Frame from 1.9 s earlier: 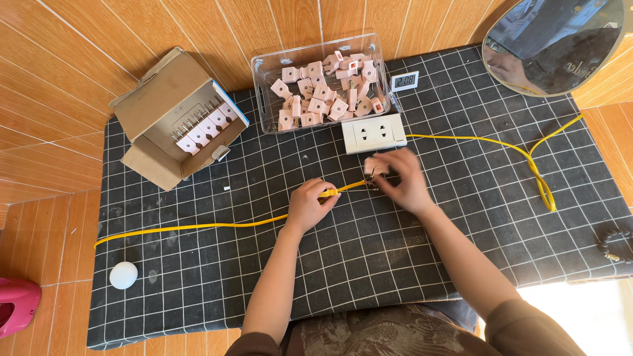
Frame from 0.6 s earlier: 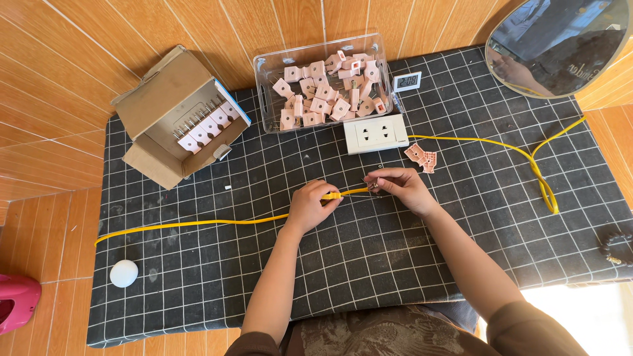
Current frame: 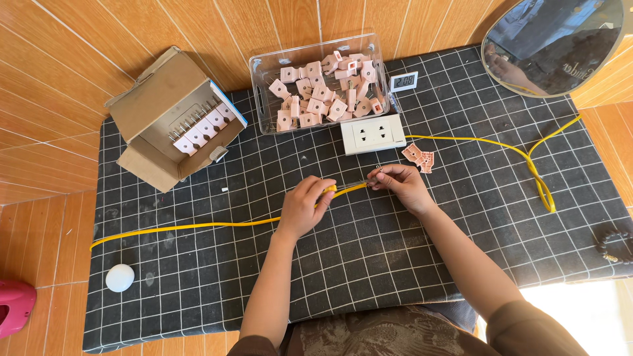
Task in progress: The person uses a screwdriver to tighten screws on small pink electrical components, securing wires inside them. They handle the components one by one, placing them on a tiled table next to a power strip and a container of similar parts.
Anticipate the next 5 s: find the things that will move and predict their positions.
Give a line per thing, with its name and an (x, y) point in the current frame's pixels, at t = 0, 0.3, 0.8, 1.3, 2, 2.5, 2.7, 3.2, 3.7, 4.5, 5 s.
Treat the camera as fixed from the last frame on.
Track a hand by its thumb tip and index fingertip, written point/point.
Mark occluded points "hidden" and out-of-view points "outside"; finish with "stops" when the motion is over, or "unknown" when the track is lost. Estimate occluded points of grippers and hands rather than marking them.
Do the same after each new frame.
yellow-handled screwdriver: (332, 188) (331, 188) (334, 187) (334, 188) (327, 195) (332, 190) (332, 193) (335, 199) (340, 204) (334, 197) (348, 227)
yellow cable with stripped end: (233, 224) (234, 224) (235, 224) (235, 224) (235, 226) (234, 226) (234, 226) (234, 227) (234, 229) (234, 232) (232, 238)
left hand: (333, 192)/(336, 184) (328, 191)/(332, 184) (330, 191)/(335, 183) (329, 191)/(335, 184) (335, 191)/(335, 185) (333, 193)/(335, 182) (325, 184)/(331, 189) (336, 204)/(339, 197) (341, 208)/(346, 198) (340, 195)/(345, 190) (360, 207)/(365, 203)
right hand: (378, 175)/(371, 174) (377, 172)/(372, 172) (377, 173)/(372, 174) (376, 174)/(372, 175) (373, 176)/(370, 176) (374, 173)/(371, 174) (373, 173)/(370, 174) (374, 174)/(372, 178) (369, 184)/(369, 185) (374, 180)/(372, 171) (366, 202)/(364, 194)

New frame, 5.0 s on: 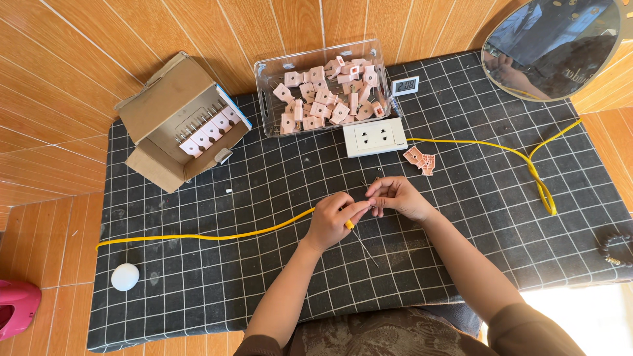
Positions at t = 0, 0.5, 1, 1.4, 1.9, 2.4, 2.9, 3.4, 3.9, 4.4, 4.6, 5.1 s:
yellow-handled screwdriver: (351, 227) (324, 212) (297, 223) (279, 216) (264, 191) (300, 202) (322, 208) (332, 210) (333, 209) (333, 210) (336, 210) (338, 209)
yellow cable with stripped end: (237, 236) (235, 236) (215, 245) (210, 245) (206, 226) stops
pink plug half-shell with ribbed interior: (427, 164) (427, 164) (429, 162) (427, 161) (426, 161) (415, 158) (377, 187) (370, 199) (369, 200) stops
metal plug prong: (363, 192) (350, 196) (321, 243) (305, 231) (292, 181) (330, 198) (353, 199) stops
left hand: (363, 207)/(367, 204) (341, 195)/(343, 195) (327, 234)/(324, 238) (306, 226)/(306, 227) (285, 179)/(286, 179) (322, 195)/(324, 194) (348, 200)/(348, 198) (351, 200)/(353, 198) (350, 198)/(352, 197) (354, 200)/(354, 197) stops
right hand: (369, 203)/(367, 195) (389, 174)/(387, 169) (422, 157)/(436, 149) (413, 165)/(437, 151) (421, 163)/(434, 154) (406, 157)/(407, 152) (375, 185)/(368, 188) (363, 204)/(356, 197) (362, 207)/(354, 199) (362, 210)/(355, 200) stops

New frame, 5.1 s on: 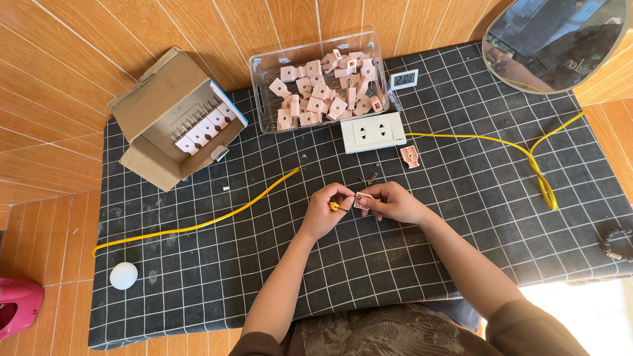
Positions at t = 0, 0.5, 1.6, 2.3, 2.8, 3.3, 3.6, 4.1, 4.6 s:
yellow-handled screwdriver: (335, 206) (338, 206) (337, 208) (330, 200) (321, 182) (336, 181) (340, 186) stops
pink plug half-shell with ribbed interior: (364, 201) (364, 201) (363, 202) (367, 192) (386, 166) (392, 163) (392, 164) (389, 165) (387, 165)
metal plug prong: (355, 197) hidden hidden (357, 186) (380, 156) (387, 153) (386, 154) (383, 156) (380, 157)
left hand: (352, 198)/(354, 195) (357, 199)/(357, 194) (357, 202)/(356, 199) (348, 195)/(343, 181) (333, 183)/(334, 175) (336, 195)/(335, 179) (343, 195)/(341, 183) (339, 188)/(339, 183) (341, 190)/(340, 185)
right hand: (358, 202)/(351, 200) (357, 205)/(351, 204) (358, 209)/(349, 208) (365, 196)/(356, 195) (385, 167)/(376, 162) (391, 162)/(384, 158) (391, 163)/(384, 158) (387, 166)/(382, 158) (384, 167)/(380, 158)

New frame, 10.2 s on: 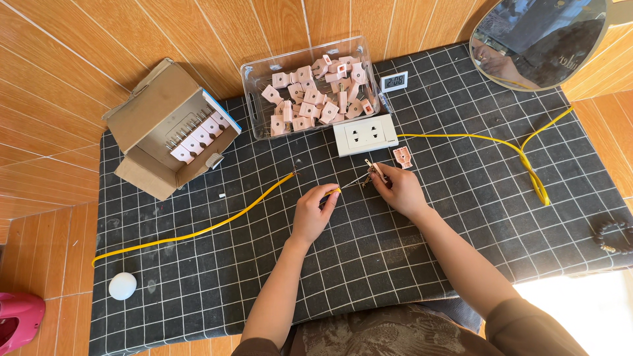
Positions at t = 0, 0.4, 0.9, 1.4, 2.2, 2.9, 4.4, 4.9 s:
yellow-handled screwdriver: (336, 191) (336, 191) (336, 191) (337, 191) (337, 191) (329, 187) (324, 201) (337, 209)
pink plug half-shell with ribbed interior: (379, 172) (378, 171) (378, 172) (377, 172) (377, 171) (379, 170) (380, 173) (372, 184)
metal plug prong: (365, 181) (365, 181) (365, 181) (365, 181) (365, 181) (365, 181) (361, 183) (350, 191)
right hand: (373, 176)/(375, 167) (373, 175)/(375, 167) (375, 172)/(373, 167) (375, 173)/(374, 167) (375, 172)/(374, 167) (383, 166)/(377, 165) (382, 164)/(369, 169) (372, 174)/(355, 180)

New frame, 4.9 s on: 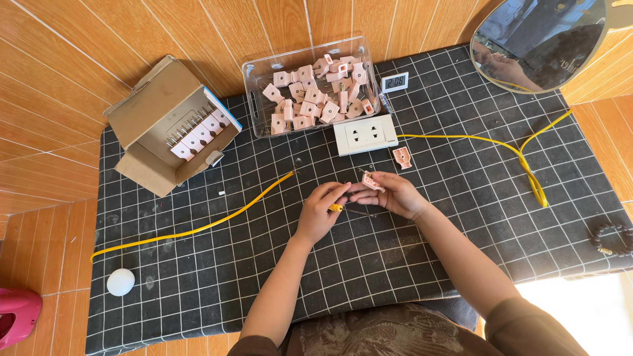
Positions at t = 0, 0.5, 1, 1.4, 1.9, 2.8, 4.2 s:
yellow-handled screwdriver: (337, 208) (339, 204) (331, 204) (335, 207) (337, 209) (329, 186) (336, 188)
pink plug half-shell with ribbed interior: (373, 183) (371, 183) (361, 190) (359, 195) (358, 199) (381, 166) (377, 169)
metal plug prong: (365, 174) (363, 173) (352, 181) (349, 187) (349, 190) (386, 155) (370, 159)
metal plug prong: (351, 190) (349, 192) (347, 194) (349, 198) (348, 200) (378, 155) (369, 165)
left hand: (345, 199)/(351, 183) (349, 202)/(353, 187) (340, 193)/(347, 189) (342, 196)/(350, 194) (341, 198)/(351, 195) (330, 193)/(326, 186) (333, 191)/(335, 184)
right hand: (373, 173)/(356, 179) (372, 175)/(360, 183) (362, 183)/(354, 193) (357, 190)/(350, 198) (352, 202)/(349, 202) (378, 163)/(379, 165) (370, 172)/(374, 170)

